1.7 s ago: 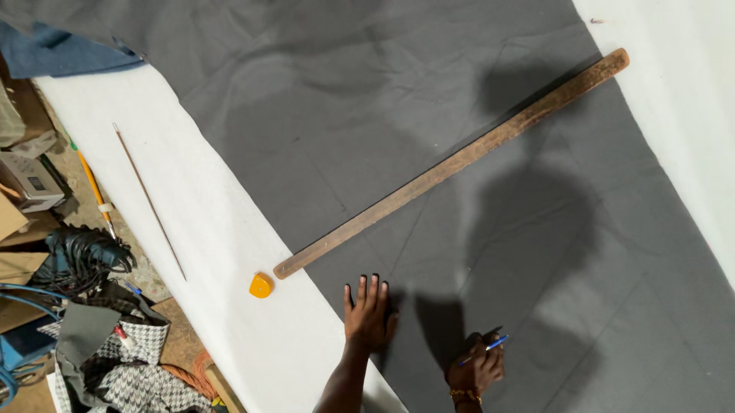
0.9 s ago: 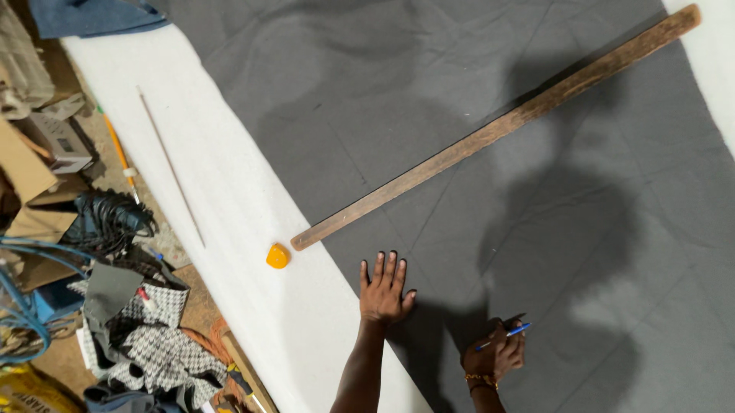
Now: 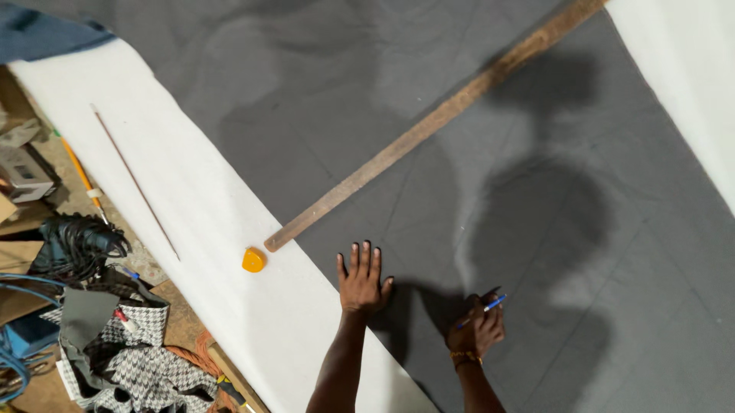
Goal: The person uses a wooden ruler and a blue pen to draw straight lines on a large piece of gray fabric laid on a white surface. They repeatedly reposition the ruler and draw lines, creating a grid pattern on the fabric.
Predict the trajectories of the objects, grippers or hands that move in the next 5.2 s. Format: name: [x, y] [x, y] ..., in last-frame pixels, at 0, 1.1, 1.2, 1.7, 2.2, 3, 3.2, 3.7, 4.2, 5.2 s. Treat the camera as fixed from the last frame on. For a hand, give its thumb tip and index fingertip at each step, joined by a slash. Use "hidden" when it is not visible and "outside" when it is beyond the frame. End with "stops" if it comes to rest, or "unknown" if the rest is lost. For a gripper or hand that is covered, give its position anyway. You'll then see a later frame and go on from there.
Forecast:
long wooden ruler: [439, 118] [439, 118] [439, 118] [439, 118] [412, 153] [555, 369] outside outside outside outside
blue pen: [482, 311] [485, 313] [485, 313] [483, 312] [467, 305] outside outside outside outside outside
left hand: [390, 277]/[375, 248] [390, 280]/[375, 250] [390, 279]/[375, 250] [388, 278]/[374, 248] [316, 215]/[299, 193] [445, 372]/[440, 360] outside outside [524, 411]/[521, 402] outside/[529, 409]
right hand: [472, 309]/[481, 291] [474, 312]/[483, 292] [475, 310]/[484, 292] [475, 311]/[479, 296] [457, 311]/[462, 295] outside outside outside outside outside

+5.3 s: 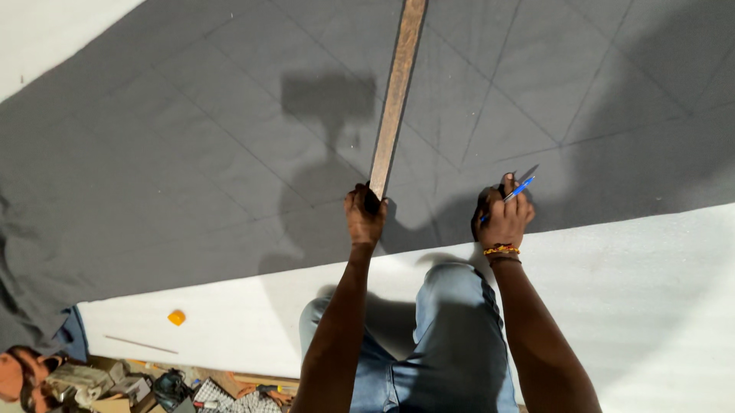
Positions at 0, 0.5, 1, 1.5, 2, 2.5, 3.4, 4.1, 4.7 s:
long wooden ruler: [397, 89] [397, 87] [404, 92] [413, 71] [417, 66] [413, 72] [417, 82] [414, 68] [413, 81]
blue pen: [511, 196] [511, 198] [514, 196] [516, 194] [517, 194] [526, 133] [449, 1] [429, 57] [394, 192]
left hand: [389, 198]/[368, 182] [381, 195]/[363, 183] [382, 192]/[363, 176] [385, 193]/[367, 176] [386, 195]/[369, 179] [365, 163]/[368, 124] [380, 149]/[389, 122] [373, 153]/[385, 115] [369, 165]/[384, 121]
right hand: [486, 203]/[491, 190] [488, 204]/[494, 188] [494, 196]/[498, 184] [495, 197]/[499, 180] [496, 197]/[502, 182] [512, 139]/[514, 117] [441, 4]/outside [424, 40]/[417, 67] [388, 175]/[390, 165]

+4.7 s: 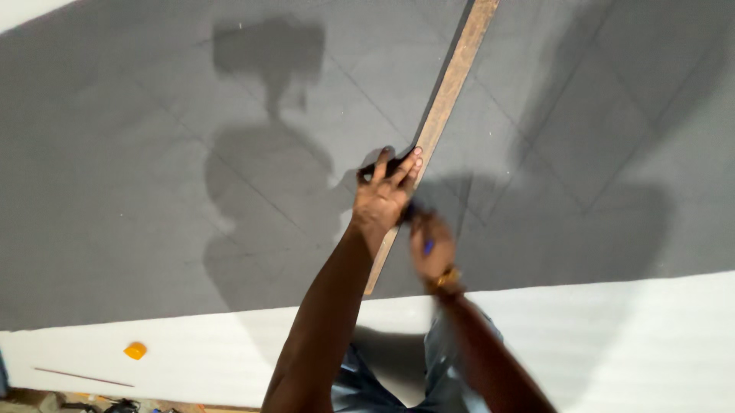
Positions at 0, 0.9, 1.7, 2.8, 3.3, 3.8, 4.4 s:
long wooden ruler: [439, 117] [355, 82] [361, 91] [352, 154] [357, 148] [353, 128] [356, 115]
blue pen: [425, 239] [482, 189] [488, 187] [500, 184] [437, 177] [364, 150] [378, 150]
left hand: [396, 206]/[415, 163] [339, 204]/[323, 189] [336, 207]/[320, 189] [320, 271]/[303, 259] [322, 270]/[311, 262] [322, 268]/[307, 256] [320, 271]/[288, 250]
right hand: [420, 222]/[420, 210] [467, 196]/[478, 180] [475, 193]/[486, 176] [488, 194]/[496, 175] [419, 179]/[421, 167] [319, 158]/[358, 130] [343, 160]/[367, 133]

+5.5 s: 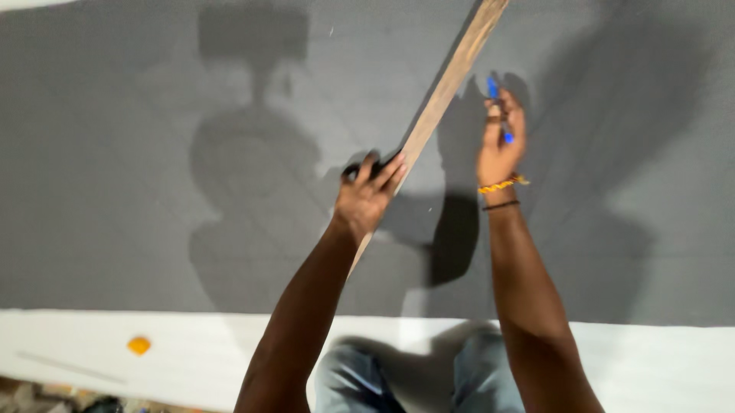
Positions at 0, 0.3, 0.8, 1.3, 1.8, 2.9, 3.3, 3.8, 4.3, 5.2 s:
long wooden ruler: [431, 117] [433, 113] [434, 123] [434, 121] [433, 121] [427, 113] [343, 122] [345, 140] [330, 159] [335, 150]
blue pen: [501, 111] [509, 47] [416, 224] [402, 231] [500, 77] [433, 137] [356, 121] [367, 133] stops
left hand: [384, 188]/[406, 160] [374, 203]/[402, 168] [376, 200]/[408, 167] [378, 201]/[406, 167] [371, 210]/[407, 168] [354, 263]/[337, 244] [302, 252]/[286, 235] [310, 258]/[284, 236] [289, 274]/[272, 258] [288, 274]/[276, 262]
right hand: [496, 108]/[498, 91] [503, 42]/[510, 20] [410, 211]/[414, 195] [395, 227]/[393, 225] [495, 70]/[488, 73] [387, 150]/[420, 128] [312, 141]/[342, 109] [324, 152]/[354, 119] [339, 164]/[349, 127] [331, 168]/[339, 133]

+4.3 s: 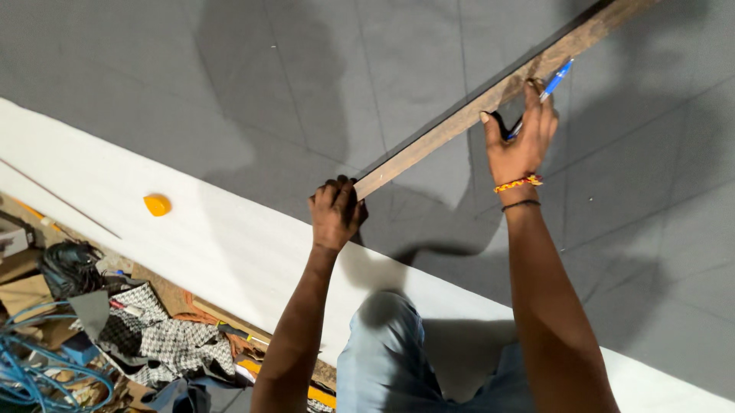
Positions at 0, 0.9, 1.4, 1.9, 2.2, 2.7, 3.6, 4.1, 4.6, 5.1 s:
long wooden ruler: [477, 110] [486, 103] [475, 103] [473, 101] [493, 91] [540, 56] [517, 79] [518, 79] [531, 68] [528, 74]
blue pen: [543, 96] [535, 98] [523, 100] [520, 98] [583, 153] [668, 47] [392, 230] [409, 214] [645, 42] [415, 215]
left hand: [360, 205]/[352, 182] [357, 204]/[352, 188] [352, 206]/[345, 186] [356, 209]/[344, 184] [386, 166]/[382, 127] [447, 111]/[512, 78] [452, 112]/[511, 85] [444, 117]/[505, 91] [454, 116]/[507, 86] [451, 117]/[510, 91]
right hand: [483, 119]/[527, 86] [471, 119]/[511, 88] [466, 118]/[509, 91] [462, 121]/[507, 92] [534, 160]/[577, 130] [658, 44]/[675, 20] [375, 216]/[382, 199] [404, 198]/[405, 185] [633, 38]/[632, 25] [405, 194]/[413, 174]

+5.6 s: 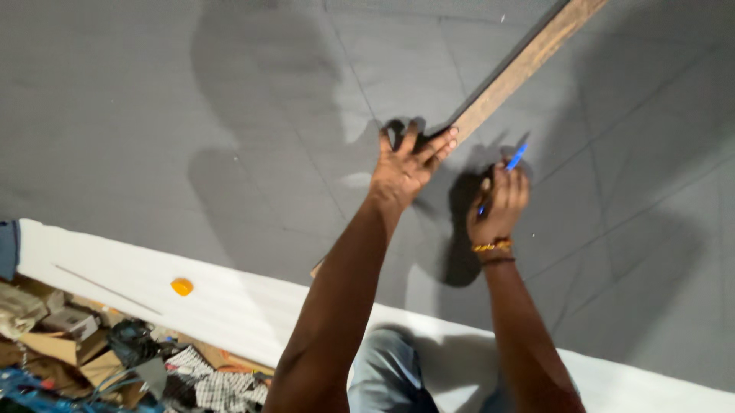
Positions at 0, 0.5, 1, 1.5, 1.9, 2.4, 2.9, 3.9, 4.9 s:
long wooden ruler: [470, 122] [483, 113] [377, 95] [377, 101] [370, 136] [350, 144] [346, 147] [352, 135] [338, 152]
blue pen: [505, 176] [501, 163] [502, 167] [503, 167] [527, 159] [543, 145] [548, 141] [546, 141] [562, 165]
left hand: [405, 176]/[454, 140] [418, 189]/[410, 163] [336, 167]/[325, 143] [342, 172]/[324, 142] [287, 254]/[260, 233] [276, 248]/[258, 234] [286, 247]/[266, 233] [284, 239]/[255, 216] [290, 231]/[283, 207]
right hand: [477, 191]/[484, 171] [484, 176]/[491, 154] [484, 180]/[491, 159] [486, 181]/[493, 157] [502, 172]/[520, 149] [525, 150]/[542, 131] [541, 144]/[555, 120] [530, 149]/[541, 129] [550, 148]/[577, 129]

